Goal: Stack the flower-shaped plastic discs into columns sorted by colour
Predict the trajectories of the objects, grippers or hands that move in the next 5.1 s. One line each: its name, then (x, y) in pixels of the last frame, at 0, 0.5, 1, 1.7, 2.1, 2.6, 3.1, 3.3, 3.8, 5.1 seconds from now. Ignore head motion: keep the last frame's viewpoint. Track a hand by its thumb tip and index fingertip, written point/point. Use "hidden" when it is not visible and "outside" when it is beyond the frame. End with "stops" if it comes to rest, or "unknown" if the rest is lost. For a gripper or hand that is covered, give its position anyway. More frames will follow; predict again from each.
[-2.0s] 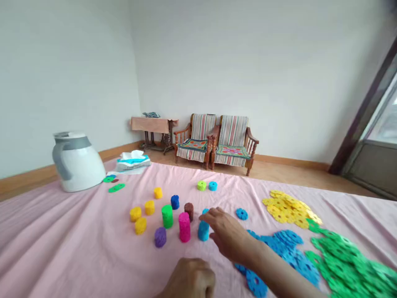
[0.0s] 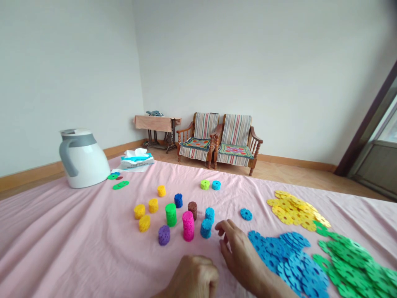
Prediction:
left hand: (208, 287)/outside (206, 292)/outside (210, 291)/outside (207, 292)/outside (207, 291)/outside (202, 254)/(215, 262) (209, 237)/(219, 239) (208, 235)/(216, 238) (212, 231)/(223, 230) (207, 226)/(208, 224)
right hand: (226, 243)/(212, 231) (210, 240)/(201, 222) (207, 241)/(199, 228) (226, 234)/(216, 239) (227, 235)/(214, 237) (256, 215)/(248, 217) (256, 219)/(248, 219) (256, 219)/(248, 219) (257, 217)/(249, 218) (232, 234)/(217, 225)

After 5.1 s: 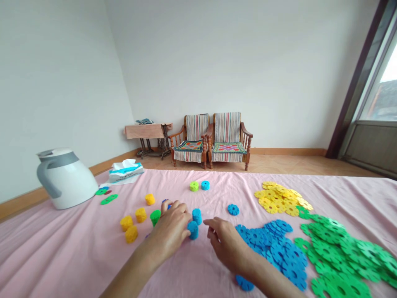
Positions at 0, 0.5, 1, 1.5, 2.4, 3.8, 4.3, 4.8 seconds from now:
blue flower disc: hidden hidden hidden hidden hidden (247, 212) (232, 207) (233, 208)
left hand: (191, 228)/(192, 226) (191, 229)/(193, 226) (192, 228)/(194, 226) (188, 229)/(193, 226) (189, 220)/(194, 216) (233, 217)/(227, 193) (232, 216)/(224, 192) (232, 218)/(223, 193)
right hand: (214, 233)/(202, 226) (202, 242)/(198, 229) (200, 248)/(192, 233) (203, 248)/(192, 242) (216, 216)/(206, 213) (250, 219)/(246, 211) (235, 209)/(234, 200) (247, 231)/(243, 221)

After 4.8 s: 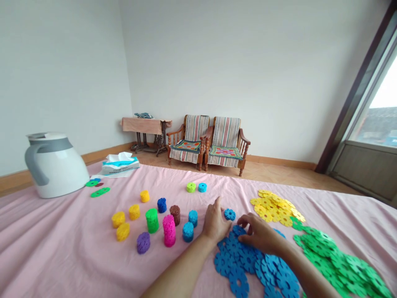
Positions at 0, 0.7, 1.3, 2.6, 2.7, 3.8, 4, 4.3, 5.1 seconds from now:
blue flower disc: (239, 230) (241, 225) (244, 224) (229, 213) (229, 213) hidden hidden hidden hidden
blue flower disc: hidden hidden hidden (233, 231) (233, 231) (229, 213) (229, 213) (229, 213) hidden
blue flower disc: hidden hidden hidden hidden hidden (255, 240) (256, 239) (239, 211) (229, 212)
left hand: (228, 223)/(221, 197) (230, 221)/(225, 204) (231, 221)/(226, 210) stops
right hand: (242, 238)/(239, 227) (244, 230)/(243, 224) (245, 227)/(247, 222) (239, 237)/(238, 231) (238, 235)/(238, 230) (264, 249)/(256, 236) (265, 249)/(256, 236) (242, 210)/(243, 213) (241, 219)/(233, 215)

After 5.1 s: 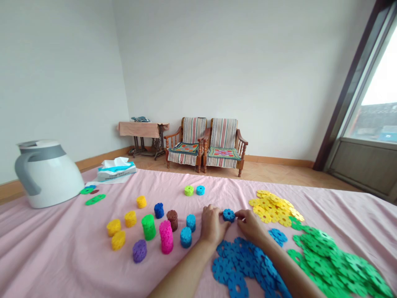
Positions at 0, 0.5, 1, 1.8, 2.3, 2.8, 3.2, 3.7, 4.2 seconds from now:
blue flower disc: hidden hidden hidden hidden hidden (239, 243) (241, 243) (230, 212) (229, 212)
right hand: (240, 221)/(232, 217) (240, 223)/(231, 220) (242, 222)/(235, 220) (236, 219)/(238, 219) (233, 212)/(236, 212) (245, 242)/(243, 233) (244, 249)/(241, 239) (236, 210)/(236, 216) (241, 209)/(240, 212)

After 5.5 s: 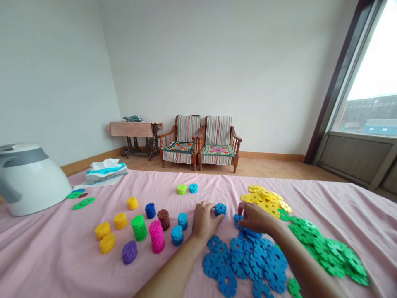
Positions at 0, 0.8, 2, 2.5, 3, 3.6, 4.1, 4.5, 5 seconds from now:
blue flower disc: (239, 219) (230, 200) (221, 208) (221, 208) (221, 208) hidden hidden hidden hidden
blue flower disc: hidden hidden (211, 218) (214, 227) (217, 230) (221, 202) (221, 207) stops
left hand: (222, 214)/(218, 208) (225, 215)/(219, 207) (213, 220)/(210, 216) (216, 233)/(212, 222) (220, 242)/(216, 228) (221, 208)/(224, 200) (221, 212)/(224, 204) (217, 214)/(214, 210) (221, 217)/(218, 217)
right hand: (243, 223)/(239, 217) (229, 204)/(232, 212) (237, 206)/(233, 205) (239, 207)/(235, 206) (239, 208)/(234, 207) (239, 208)/(234, 207) (238, 208)/(233, 208) (236, 209)/(229, 204) (233, 214)/(227, 209)

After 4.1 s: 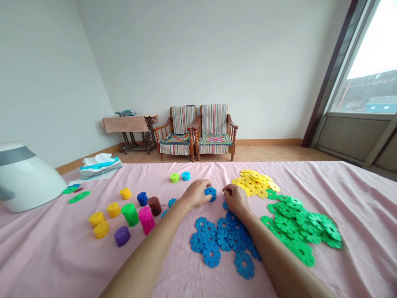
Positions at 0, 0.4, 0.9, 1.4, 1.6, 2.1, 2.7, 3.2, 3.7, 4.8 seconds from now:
blue flower disc: hidden hidden hidden hidden hidden hidden hidden hidden (229, 203) (211, 191)
left hand: (210, 196)/(213, 188) (206, 198)/(203, 194) (209, 200)/(207, 201) (207, 202)/(206, 201) (207, 203)/(206, 202) (208, 201)/(206, 195) (211, 197)/(209, 192) (213, 198)/(210, 187) (214, 198)/(211, 189) (213, 197)/(211, 192)
right hand: (227, 191)/(223, 192) (224, 192)/(219, 188) (221, 197)/(217, 193) (221, 196)/(217, 195) (221, 197)/(217, 196) (221, 197)/(216, 192) (219, 196)/(213, 188) (223, 196)/(222, 192) (230, 206)/(226, 205) (218, 189)/(216, 187)

